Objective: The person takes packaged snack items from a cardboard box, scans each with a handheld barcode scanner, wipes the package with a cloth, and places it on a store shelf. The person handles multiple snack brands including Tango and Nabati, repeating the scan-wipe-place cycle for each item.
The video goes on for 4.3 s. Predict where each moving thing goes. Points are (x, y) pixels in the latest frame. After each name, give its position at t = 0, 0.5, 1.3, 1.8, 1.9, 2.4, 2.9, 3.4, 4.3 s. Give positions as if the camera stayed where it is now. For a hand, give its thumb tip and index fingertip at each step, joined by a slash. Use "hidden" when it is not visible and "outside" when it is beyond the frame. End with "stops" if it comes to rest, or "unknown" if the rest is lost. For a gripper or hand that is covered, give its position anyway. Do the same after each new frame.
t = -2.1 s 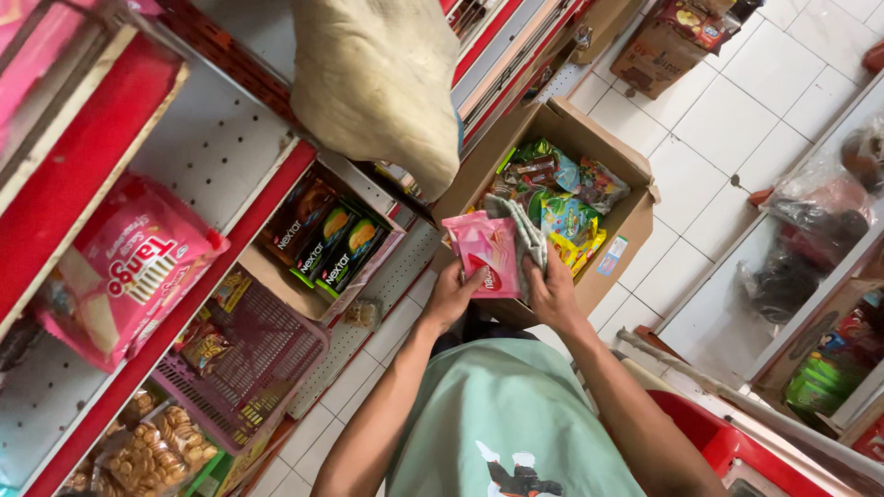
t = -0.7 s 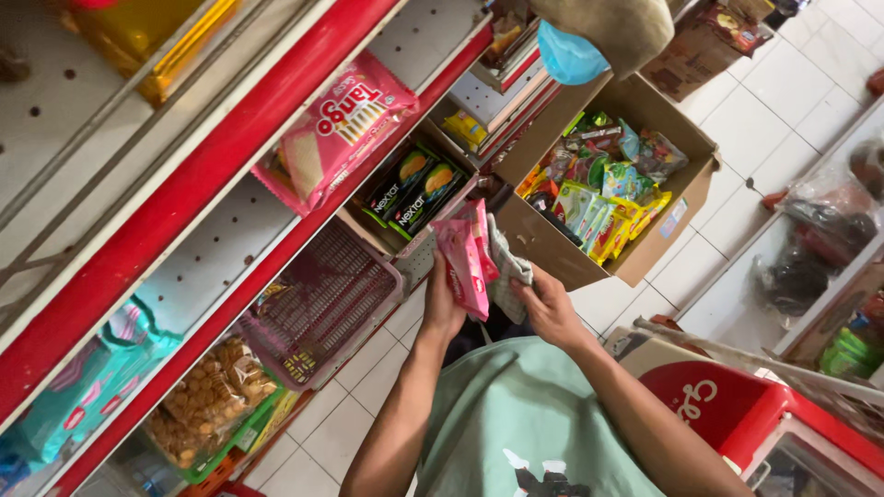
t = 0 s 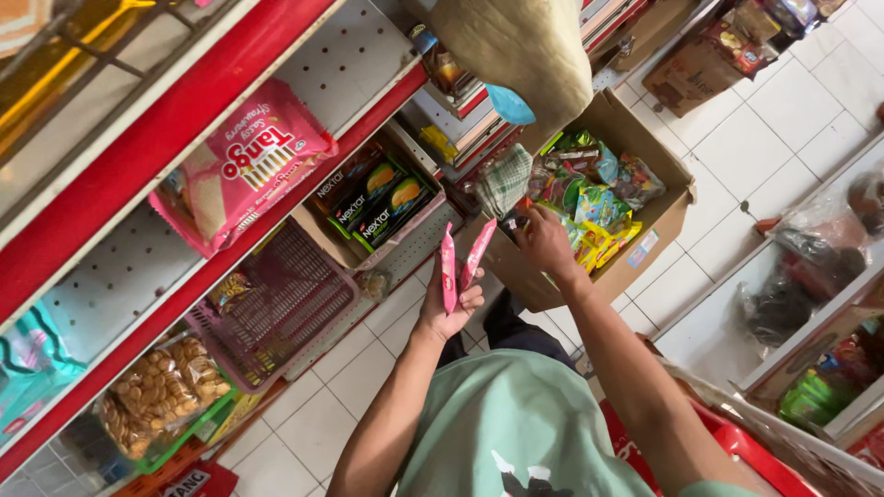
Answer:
green checked cloth: (504, 182) (485, 171) stops
black handheld barcode scanner: (512, 224) (512, 224) (554, 251) (505, 264) (495, 265) (466, 269) (462, 268) (430, 251) (351, 272)
pink Nabati wafer pack: (477, 253) (486, 253) (502, 250) (427, 228) (418, 230) (372, 257) (365, 275) (339, 324) (278, 379)
pink Tango wafer pack: (449, 269) (462, 264) (481, 256) (414, 262) (405, 265) (375, 295) (369, 316) (371, 331) hidden
left hand: (433, 254)/(465, 268) (472, 246)/(480, 244) (464, 248)/(489, 242) (407, 247)/(452, 247) (390, 250)/(440, 250) (358, 274)/(399, 264) (355, 286)/(391, 276) (337, 318)/(349, 294) (267, 395)/(277, 373)
right hand: (516, 229)/(522, 210) (520, 242)/(536, 253) (537, 276)/(541, 264) (489, 297)/(487, 278) (480, 298)/(477, 274) (436, 313)/(436, 304) (424, 319)/(421, 298) (377, 315)/(380, 291) (293, 352)/(285, 338)

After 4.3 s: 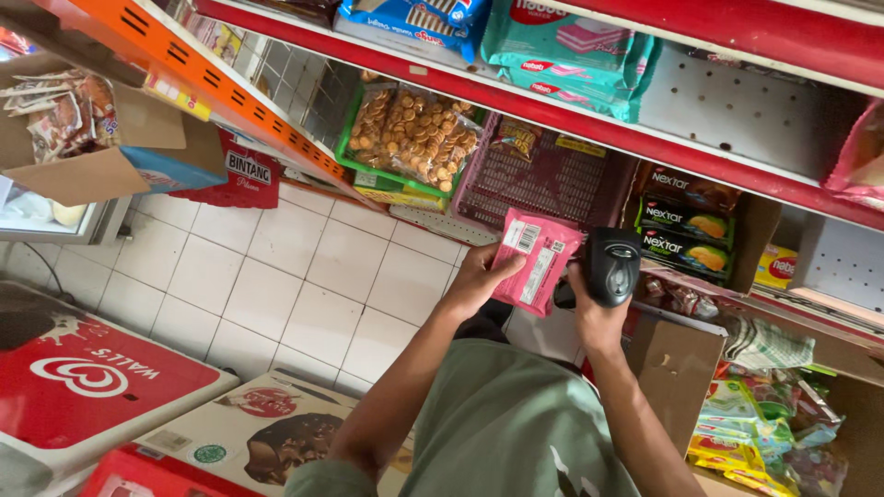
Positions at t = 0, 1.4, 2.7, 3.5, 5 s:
black handheld barcode scanner: (610, 266) (659, 287) (644, 308) (634, 350) (877, 437)
pink Nabati wafer pack: (533, 261) (558, 268) (580, 274) (611, 287) (858, 359)
pink Tango wafer pack: hidden (570, 228) (578, 228) (547, 322) (755, 371)
left hand: (521, 260)/(530, 254) (552, 272)/(547, 271) (574, 278)/(570, 222) (568, 243)/(596, 242) (827, 368)/(847, 320)
right hand: (572, 268)/(586, 257) (618, 285)/(626, 283) (601, 315)/(611, 302) (631, 334)/(646, 336) (867, 425)/outside

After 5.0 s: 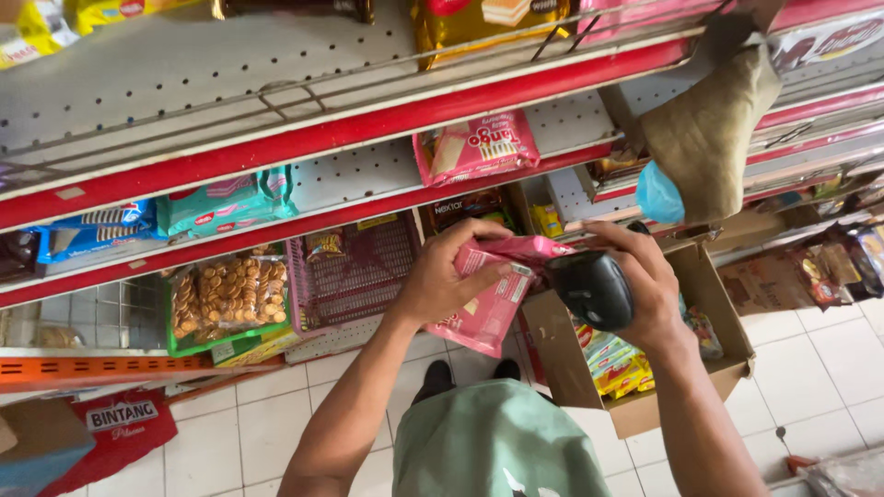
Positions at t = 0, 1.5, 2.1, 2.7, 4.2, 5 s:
black handheld barcode scanner: (594, 287) (698, 101) (629, 179) (630, 157) (685, 201) (603, 243)
pink Nabati wafer pack: (532, 250) outside outside stops
pink Tango wafer pack: (482, 301) (579, 175) (542, 195) (529, 186) (587, 213) (509, 250)
left hand: (511, 271)/(506, 232) (657, 130)/outside (584, 189)/(586, 128) (581, 174)/(619, 36) (622, 191)/(608, 125) (481, 252)/(473, 249)
right hand: (584, 283)/(597, 251) (668, 137)/(752, 12) (637, 182)/(640, 113) (633, 162)/(645, 65) (628, 214)/(635, 180) (578, 265)/(562, 242)

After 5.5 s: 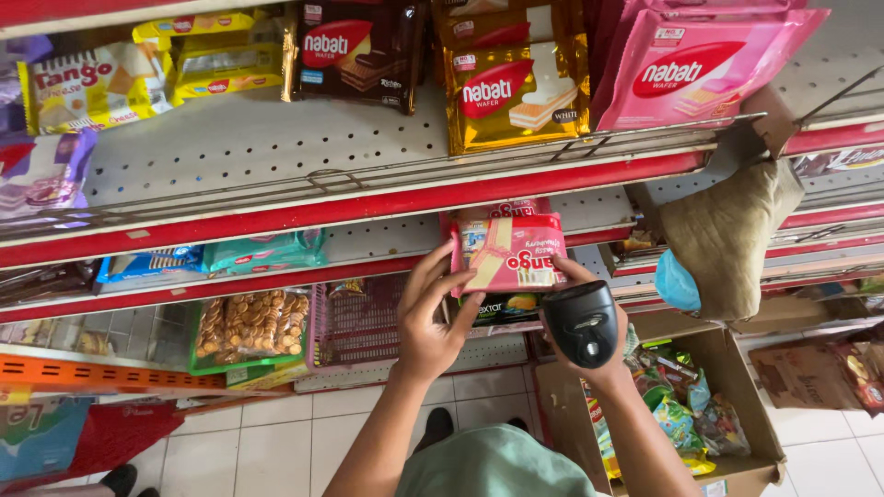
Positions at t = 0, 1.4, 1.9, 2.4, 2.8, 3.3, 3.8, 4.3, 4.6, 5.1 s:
black handheld barcode scanner: (581, 323) (630, 438) (648, 429) (613, 398) (627, 401) (680, 398) (651, 387) (648, 407) (668, 398) (663, 397)
pink Tango wafer pack: (508, 253) (487, 186) stops
pair of lime green Nabati wafer packs: (623, 415) (623, 415) (623, 415) (623, 415) (623, 415) (622, 392) (590, 365) (598, 371) (602, 373) (600, 378)
left hand: (481, 296)/(471, 273) (591, 418)/(603, 398) (572, 437)/(582, 410) (572, 432)/(577, 413) (577, 438)/(593, 392) (618, 408)/(631, 358) (582, 375)/(578, 361) (593, 382)/(579, 360) (602, 381)/(595, 358) (579, 371)/(581, 365)
right hand: (542, 311)/(560, 265) (605, 447)/(613, 447) (626, 442)/(641, 438) (604, 418)/(613, 410) (611, 424)/(619, 415) (647, 413)/(648, 391) (618, 401)/(626, 389) (635, 431)/(640, 408) (641, 410)/(650, 383) (632, 409)/(638, 395)

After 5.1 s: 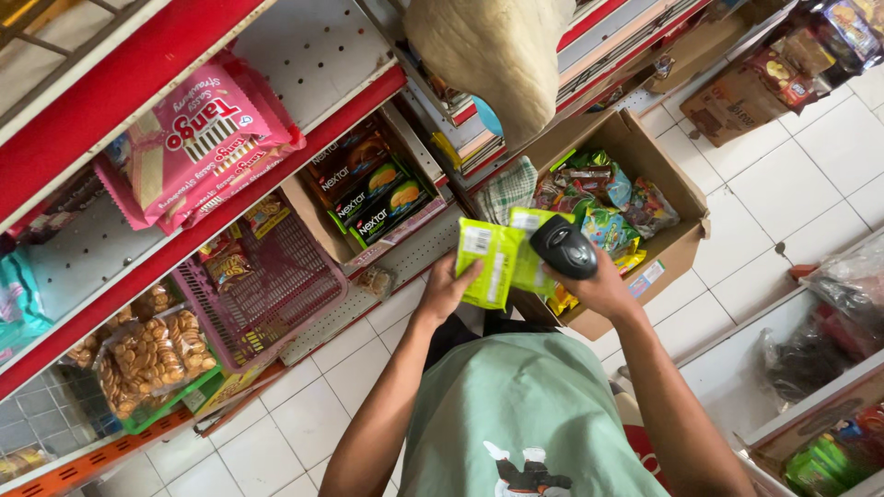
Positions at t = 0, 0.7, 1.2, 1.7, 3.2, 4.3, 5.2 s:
green checked cloth: (506, 189) (506, 189) (506, 189) (506, 189) (338, 300) (256, 395) (171, 426)
black handheld barcode scanner: (564, 248) (544, 266) (541, 268) (524, 261) (489, 310) stops
pair of lime green Nabati wafer packs: (506, 258) (505, 248) (507, 246) (477, 258) (301, 328) (238, 388) (93, 462)
left hand: (481, 264)/(486, 254) (503, 268)/(497, 249) (502, 270)/(496, 253) (478, 261)/(469, 252) (314, 331)/(318, 313) (259, 359)/(280, 332) outside
right hand: (544, 273)/(549, 254) (554, 292)/(547, 266) (547, 293)/(545, 268) (525, 248)/(537, 223) (349, 316)/(337, 282) (286, 384)/(255, 367) (147, 442)/(137, 394)

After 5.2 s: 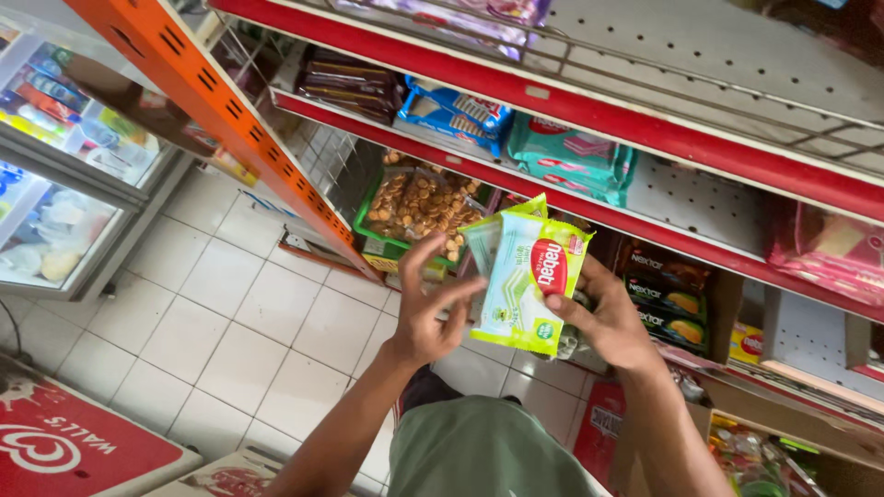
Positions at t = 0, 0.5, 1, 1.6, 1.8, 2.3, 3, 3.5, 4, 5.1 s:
green checked cloth: (575, 320) (478, 256) (412, 170) (333, 16) (329, 38) outside outside (615, 244) (643, 489) outside
pair of lime green Nabati wafer packs: (525, 277) (398, 171) (348, 62) outside outside outside outside outside hidden hidden
left hand: (466, 295)/(478, 278) (358, 175)/(335, 139) (297, 93)/(226, 55) outside outside outside outside (558, 326)/(578, 269) (634, 461)/(648, 461) (626, 486)/(634, 482)
right hand: (545, 304)/(546, 262) (485, 216)/(494, 165) (401, 119)/(425, 89) outside outside outside outside (618, 250)/(631, 250) (637, 479)/(658, 481) outside

